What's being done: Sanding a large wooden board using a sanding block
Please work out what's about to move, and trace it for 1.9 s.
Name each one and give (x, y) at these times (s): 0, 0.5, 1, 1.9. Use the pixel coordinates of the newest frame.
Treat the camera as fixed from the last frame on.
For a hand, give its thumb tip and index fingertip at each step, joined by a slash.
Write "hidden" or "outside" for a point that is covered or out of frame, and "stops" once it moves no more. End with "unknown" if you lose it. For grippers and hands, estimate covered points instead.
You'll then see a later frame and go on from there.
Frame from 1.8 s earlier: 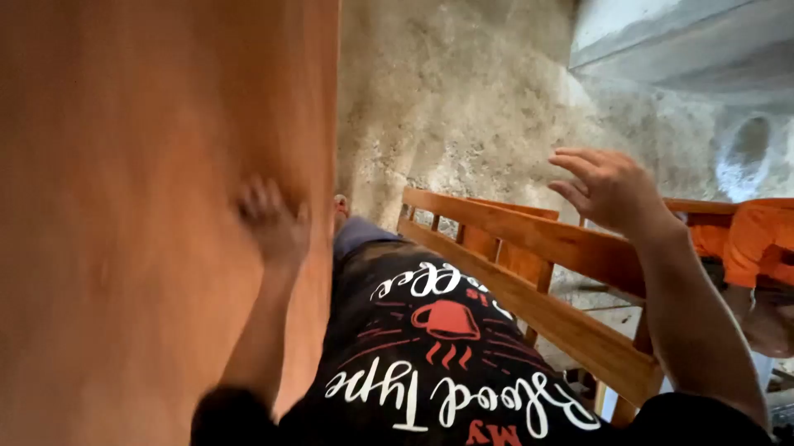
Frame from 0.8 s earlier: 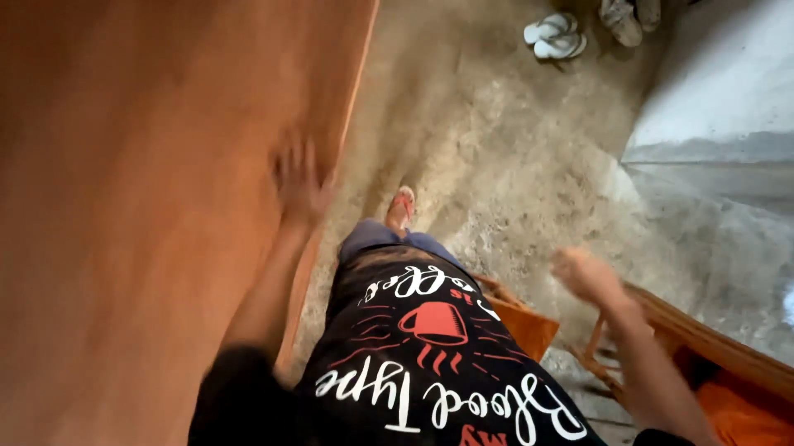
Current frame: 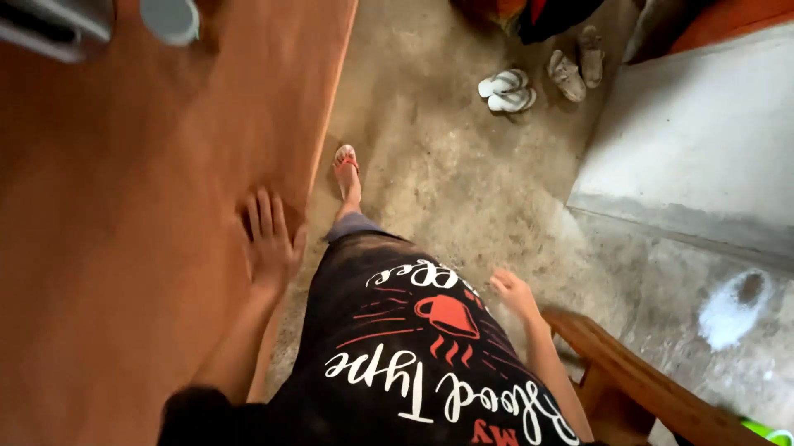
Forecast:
brown sanding block: (267, 225) (311, 9) (292, 132) (298, 49)
left hand: (308, 223)/(274, 192) (352, 15)/outside (321, 137)/(283, 112) (340, 39)/(302, 9)
right hand: (490, 279)/(493, 271) (494, 205)/(495, 199) (524, 122)/(524, 116) (442, 57)/(433, 44)

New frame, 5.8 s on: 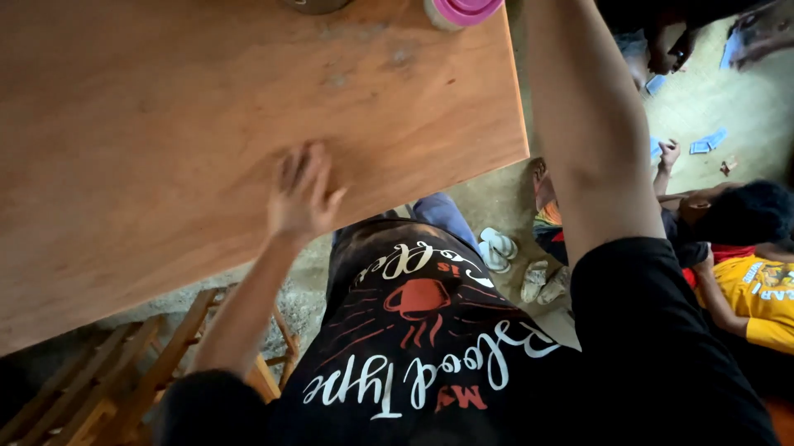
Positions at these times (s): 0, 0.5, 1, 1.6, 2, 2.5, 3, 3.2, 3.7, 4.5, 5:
brown sanding block: (304, 176) (314, 173) (350, 146) (408, 153) (485, 97) (453, 133) (499, 81) (434, 116) (430, 120) (455, 149) (472, 152)
left hand: (345, 186)/(331, 151) (338, 192)/(330, 159) (382, 172)/(384, 133) (428, 172)/(440, 136) (495, 131)/(508, 89) (452, 164)/(483, 130) (499, 116)/(527, 91) (444, 146)/(472, 122) (446, 154)/(470, 125) (465, 180)/(487, 152) (478, 177)/(505, 156)

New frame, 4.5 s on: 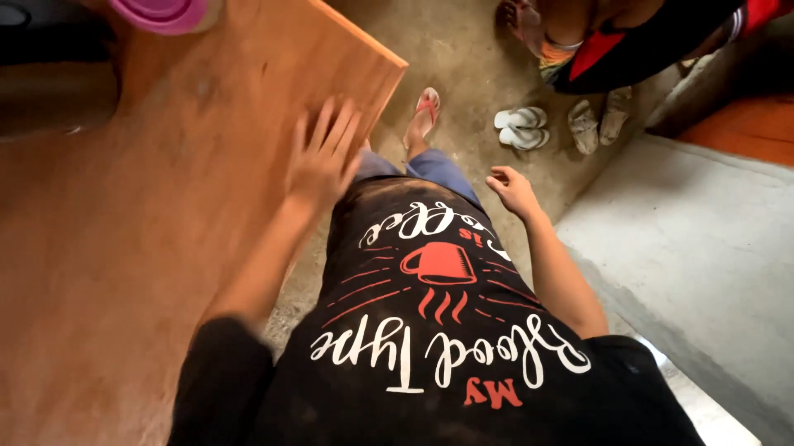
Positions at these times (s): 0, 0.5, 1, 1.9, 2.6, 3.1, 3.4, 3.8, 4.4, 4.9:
brown sanding block: (328, 134) (340, 127) (344, 146) (381, 76) (343, 149) (347, 132) (314, 194) (316, 173) (293, 238) (277, 249)
left hand: (362, 149)/(357, 112) (368, 140)/(372, 105) (372, 159)/(379, 123) (408, 104)/(411, 62) (362, 166)/(372, 130) (362, 149)/(376, 111) (330, 202)/(342, 171) (347, 188)/(339, 155) (333, 239)/(312, 223) (302, 277)/(282, 257)
right hand: (488, 179)/(491, 171) (492, 182)/(495, 174) (487, 193)/(493, 185) (474, 198)/(480, 190) (484, 188)/(488, 179) (473, 205)/(477, 196) (479, 222)/(485, 210) (471, 251)/(476, 242) (456, 235)/(460, 225) (290, 293)/(272, 264)

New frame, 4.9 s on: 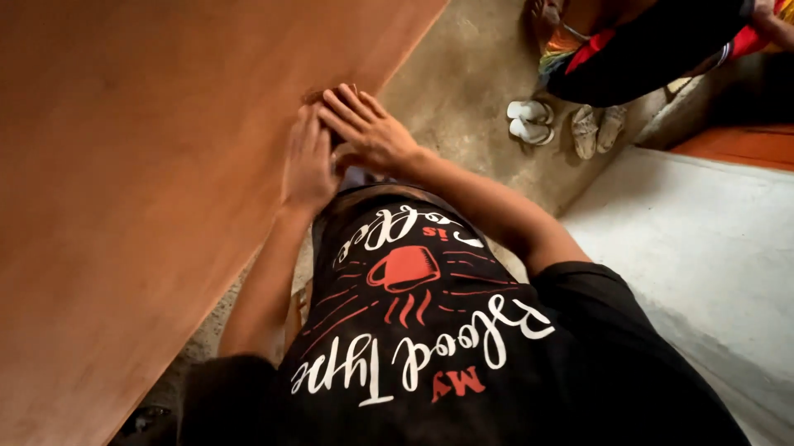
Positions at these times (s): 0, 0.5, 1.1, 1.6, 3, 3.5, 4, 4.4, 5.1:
brown sanding block: (330, 104) (354, 94) (332, 135) (341, 132) (298, 188) (316, 146) (329, 108) (309, 110) outside
left hand: (344, 155)/(329, 123) (253, 171)/(214, 148) (248, 165)/(216, 144) (244, 168)/(209, 158) (185, 265)/(144, 270) (184, 263)/(146, 267) (178, 261)/(139, 267) (180, 263)/(141, 268) (171, 265)/(136, 274)
right hand: (334, 160)/(325, 114) (345, 118)/(335, 87) (358, 162)/(330, 127) (361, 161)/(334, 134) (314, 215)/(301, 204) (324, 188)/(310, 156) (318, 153)/(316, 109) (329, 146)/(301, 102) (352, 34)/outside

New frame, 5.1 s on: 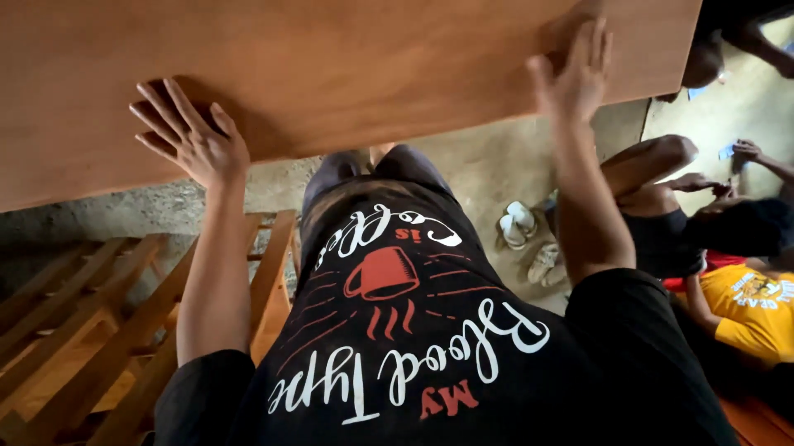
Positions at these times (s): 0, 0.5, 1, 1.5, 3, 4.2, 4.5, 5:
brown sanding block: (578, 47) (568, 17) (532, 33) (204, 55) (225, 28) (163, 54) (245, 20) outside
left hand: (207, 102)/(160, 80) (205, 100)/(157, 79) (208, 102)/(163, 82) (221, 108)/(174, 91) (219, 115)/(179, 93) (200, 122)/(173, 97) (203, 121)/(176, 97) (187, 119)/(165, 96)
right hand: (518, 62)/(576, 21) (527, 45)/(567, 0) (493, 59)/(531, 13) (228, 108)/(197, 37) (241, 74)/(216, 15) (176, 93)/(151, 32) (257, 50)/(236, 5) outside

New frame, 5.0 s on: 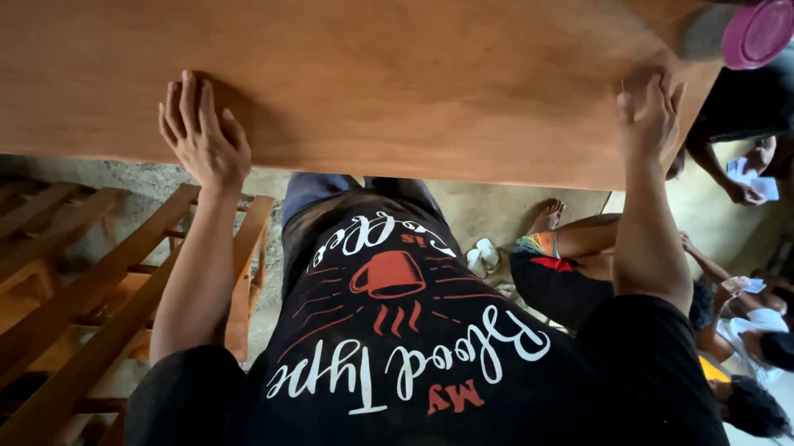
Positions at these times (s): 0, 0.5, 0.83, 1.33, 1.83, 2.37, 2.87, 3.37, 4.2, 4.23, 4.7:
brown sanding block: (645, 93) (306, 28) (201, 22) (607, 76) (388, 17) (203, 17) (622, 67) (335, 62) (584, 88) (604, 89) (464, 72)
left hand: (224, 107)/(207, 79) (225, 114)/(211, 89) (228, 117)/(210, 90) (219, 111)/(212, 87) (231, 113)/(213, 86) (228, 114)/(210, 87) (217, 110)/(207, 85) (221, 118)/(212, 100) (212, 118)/(201, 108) (208, 117)/(202, 109) (223, 115)/(206, 99)
right hand: (616, 92)/(651, 71) (292, 69)/(298, 8) (200, 53)/outside (584, 88)/(614, 61) (367, 51)/outside (208, 48)/outside (589, 70)/(628, 44) (323, 95)/(329, 48) (575, 99)/(587, 75) (600, 99)/(609, 80) (437, 90)/(468, 50)

